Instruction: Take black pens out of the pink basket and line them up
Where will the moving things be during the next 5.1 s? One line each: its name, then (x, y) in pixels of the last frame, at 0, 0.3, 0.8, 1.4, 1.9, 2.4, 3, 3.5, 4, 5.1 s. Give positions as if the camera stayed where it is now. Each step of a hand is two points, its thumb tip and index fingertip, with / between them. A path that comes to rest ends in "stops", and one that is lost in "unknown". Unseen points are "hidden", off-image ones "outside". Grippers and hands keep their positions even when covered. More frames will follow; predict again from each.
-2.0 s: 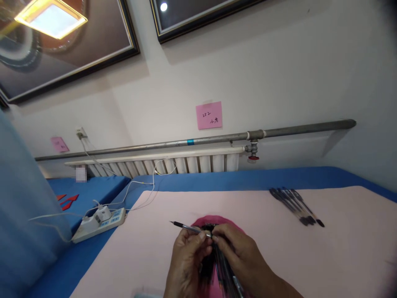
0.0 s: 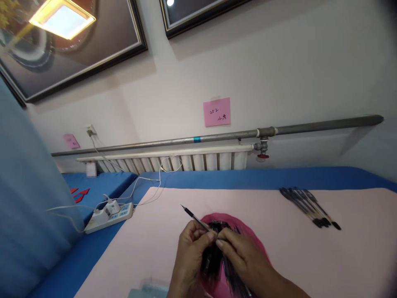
black gel pen: (200, 223) (205, 224) (224, 207) (221, 208) (219, 210) (221, 207) (214, 217) (210, 231) (210, 232) (209, 239)
small metal pen tip: hidden hidden hidden hidden hidden hidden (192, 223) (185, 219) (186, 222) (187, 225)
left hand: (215, 233)/(210, 230) (212, 232)/(211, 229) (193, 240)/(201, 238) (199, 242)/(205, 241) (199, 241)/(204, 238) (200, 241)/(203, 234) (193, 221)/(189, 224) (185, 221)/(182, 216) (188, 222)/(185, 218) (187, 220)/(182, 217)
right hand: (217, 239)/(221, 252) (218, 240)/(215, 244) (228, 221)/(223, 222) (225, 225)/(219, 222) (224, 226)/(218, 223) (226, 224)/(220, 222) (223, 232)/(218, 236) (223, 238)/(217, 240) (225, 238)/(220, 242) unknown

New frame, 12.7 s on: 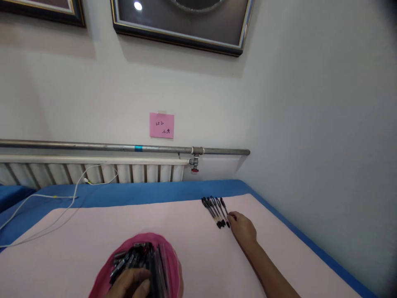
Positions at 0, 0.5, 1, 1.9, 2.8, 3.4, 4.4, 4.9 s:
clear-barreled pen: hidden hidden hidden hidden hidden (143, 283) (144, 285) (168, 259)
thin black pen refill: hidden hidden hidden hidden (125, 279) (103, 251) (121, 254) hidden
right hand: (228, 215)/(229, 213) (235, 215)/(230, 213) (183, 246)/(182, 240) unknown

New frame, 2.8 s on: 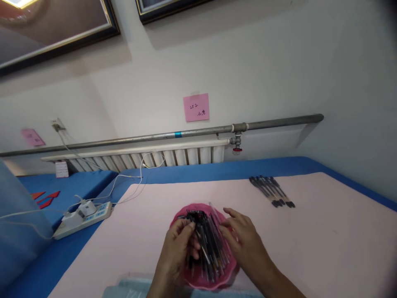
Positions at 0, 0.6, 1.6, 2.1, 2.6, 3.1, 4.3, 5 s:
clear-barreled pen: hidden (205, 239) (207, 240) (225, 225) (230, 229) (228, 230) (216, 242) (199, 246)
thin black pen refill: (191, 233) (172, 212) (185, 215) hidden hidden hidden hidden hidden
left hand: (195, 220)/(195, 228) (175, 210)/(170, 209) (188, 215)/(188, 215) (173, 219)/(173, 225) (171, 239)/(176, 234) (174, 242)/(181, 233) (185, 218)/(185, 218) (185, 218)/(186, 219)
right hand: (223, 226)/(220, 228) (216, 251)/(211, 252) (216, 251)/(212, 254) (224, 231)/(226, 238) (225, 228)/(229, 234) (225, 230)/(227, 237) (215, 249)/(214, 253) unknown

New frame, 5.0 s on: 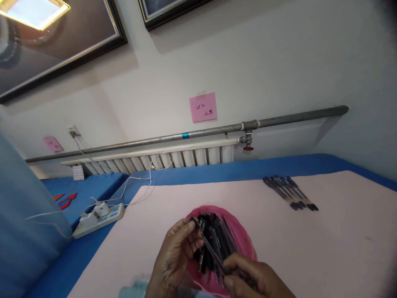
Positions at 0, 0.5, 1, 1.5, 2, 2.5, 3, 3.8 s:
clear-barreled pen: (212, 251) (220, 252) (225, 249) (226, 248) (237, 237) (234, 237) (233, 238) (231, 238)
black pen grip: (195, 223) (208, 234) (217, 236) (219, 236) (229, 219) (226, 220) stops
left hand: (196, 221)/(196, 222) (212, 231)/(211, 233) (219, 235)/(216, 242) (219, 238)/(219, 237) (183, 231)/(185, 231) (183, 242)/(188, 236) (183, 243)/(187, 232) (186, 239)/(194, 233)

